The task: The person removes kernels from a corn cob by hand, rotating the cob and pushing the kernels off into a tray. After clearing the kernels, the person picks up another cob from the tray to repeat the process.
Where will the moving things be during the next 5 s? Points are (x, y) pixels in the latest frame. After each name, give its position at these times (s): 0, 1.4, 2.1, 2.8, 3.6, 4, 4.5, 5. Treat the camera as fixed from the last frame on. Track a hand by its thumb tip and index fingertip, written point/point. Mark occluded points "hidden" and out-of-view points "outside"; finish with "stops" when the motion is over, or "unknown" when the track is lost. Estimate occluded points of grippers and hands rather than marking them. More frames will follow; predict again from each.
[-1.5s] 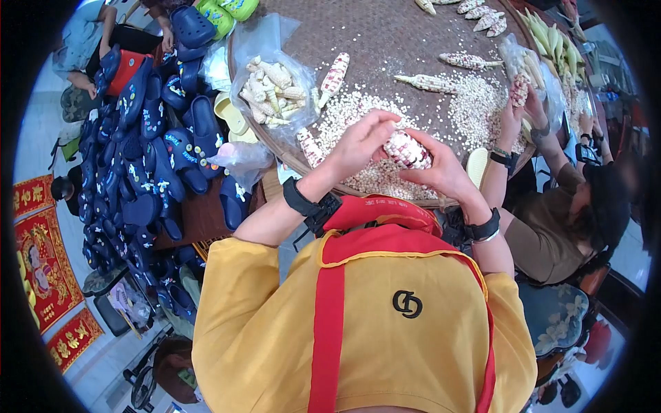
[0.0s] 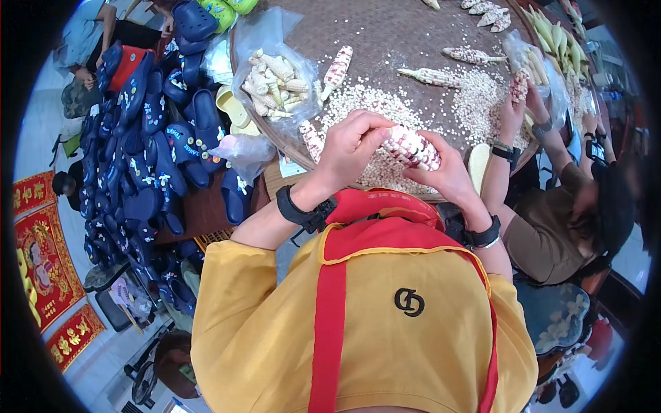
purple and white corn cob: (411, 148) (416, 146) (417, 150) (418, 145) (420, 149) (417, 146) (420, 147) (424, 144)
left hand: (384, 131)/(390, 126) (376, 128)/(384, 126) (389, 137)/(388, 131) (388, 125)/(389, 123) (388, 130)/(397, 125) (392, 123)/(392, 121) (396, 126)/(402, 120) (399, 123)/(406, 119)
right hand: (405, 174)/(414, 139) (414, 170)/(419, 139) (412, 175)/(416, 145) (413, 172)/(421, 141) (417, 170)/(420, 145) (416, 161)/(415, 140) stops

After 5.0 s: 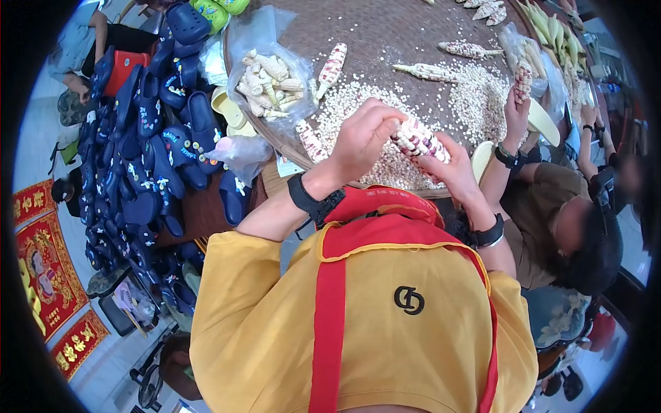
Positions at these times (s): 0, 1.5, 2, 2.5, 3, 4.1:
purple and white corn cob: (420, 142) (429, 148) (417, 147) (412, 149) (412, 150) (449, 115)
pale corn stalk stub: hidden (459, 203) hidden hidden hidden (407, 161)
left hand: (394, 122)/(401, 117) (383, 140)/(390, 135) (398, 136)/(403, 125) (395, 148)/(399, 127) (396, 150)/(398, 137) (413, 148)/(414, 153)
right hand: (417, 163)/(417, 144) (429, 154)/(425, 140) (413, 169)/(420, 135) (404, 168)/(419, 130) (406, 165)/(418, 132) (463, 110)/(439, 102)

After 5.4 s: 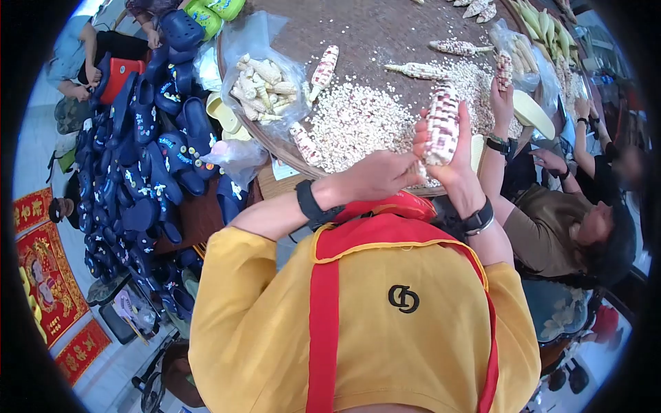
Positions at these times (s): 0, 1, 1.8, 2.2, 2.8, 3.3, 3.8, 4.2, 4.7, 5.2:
purple and white corn cob: (442, 124) (433, 121) (437, 126) (429, 122) (425, 128) (426, 139) (422, 128) (420, 132) (425, 132) (420, 139)
pale corn stalk stub: (421, 172) (383, 139) (396, 130) (398, 128) (401, 124) hidden hidden hidden hidden hidden
left hand: (420, 177)/(415, 163) (391, 110)/(390, 105) (396, 111)/(396, 113) (376, 102)/(385, 101) (403, 117)/(400, 126) (256, 81)/(256, 89) (303, 93)/(308, 86) (360, 115)/(365, 113) (400, 102)/(410, 98) (399, 110)/(401, 105)
right hand: (465, 103)/(429, 111) (452, 107)/(417, 111) (444, 111)/(413, 113) (440, 110)/(414, 110) (439, 114)/(407, 122) (430, 128)/(414, 136) (428, 119)/(413, 121) (415, 133)/(414, 123) (428, 143)/(425, 126) (425, 141)/(422, 134)

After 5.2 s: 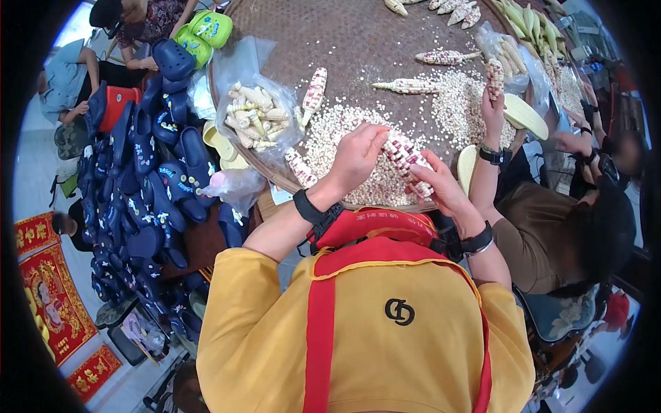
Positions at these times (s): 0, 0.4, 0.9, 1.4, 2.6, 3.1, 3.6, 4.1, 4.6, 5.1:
purple and white corn cob: (408, 163) (407, 164) (410, 163) (408, 167) (406, 177) (408, 174) (408, 176) (405, 179) (404, 180) (402, 174)
left hand: (385, 136)/(387, 130) (380, 134)/(383, 135) (379, 140)/(387, 132) (379, 137)/(383, 133) (387, 148)/(387, 142) (381, 144)/(388, 136) (379, 145)/(385, 138) (387, 151)/(388, 145) (386, 151)/(386, 145) (379, 138)/(383, 137)
right hand: (413, 164)/(410, 156) (410, 164)/(407, 157) (420, 158)/(409, 155) (417, 166)/(405, 158) (393, 177)/(391, 161) (399, 170)/(392, 154) (406, 169)/(392, 156) (399, 171)/(390, 157) stops

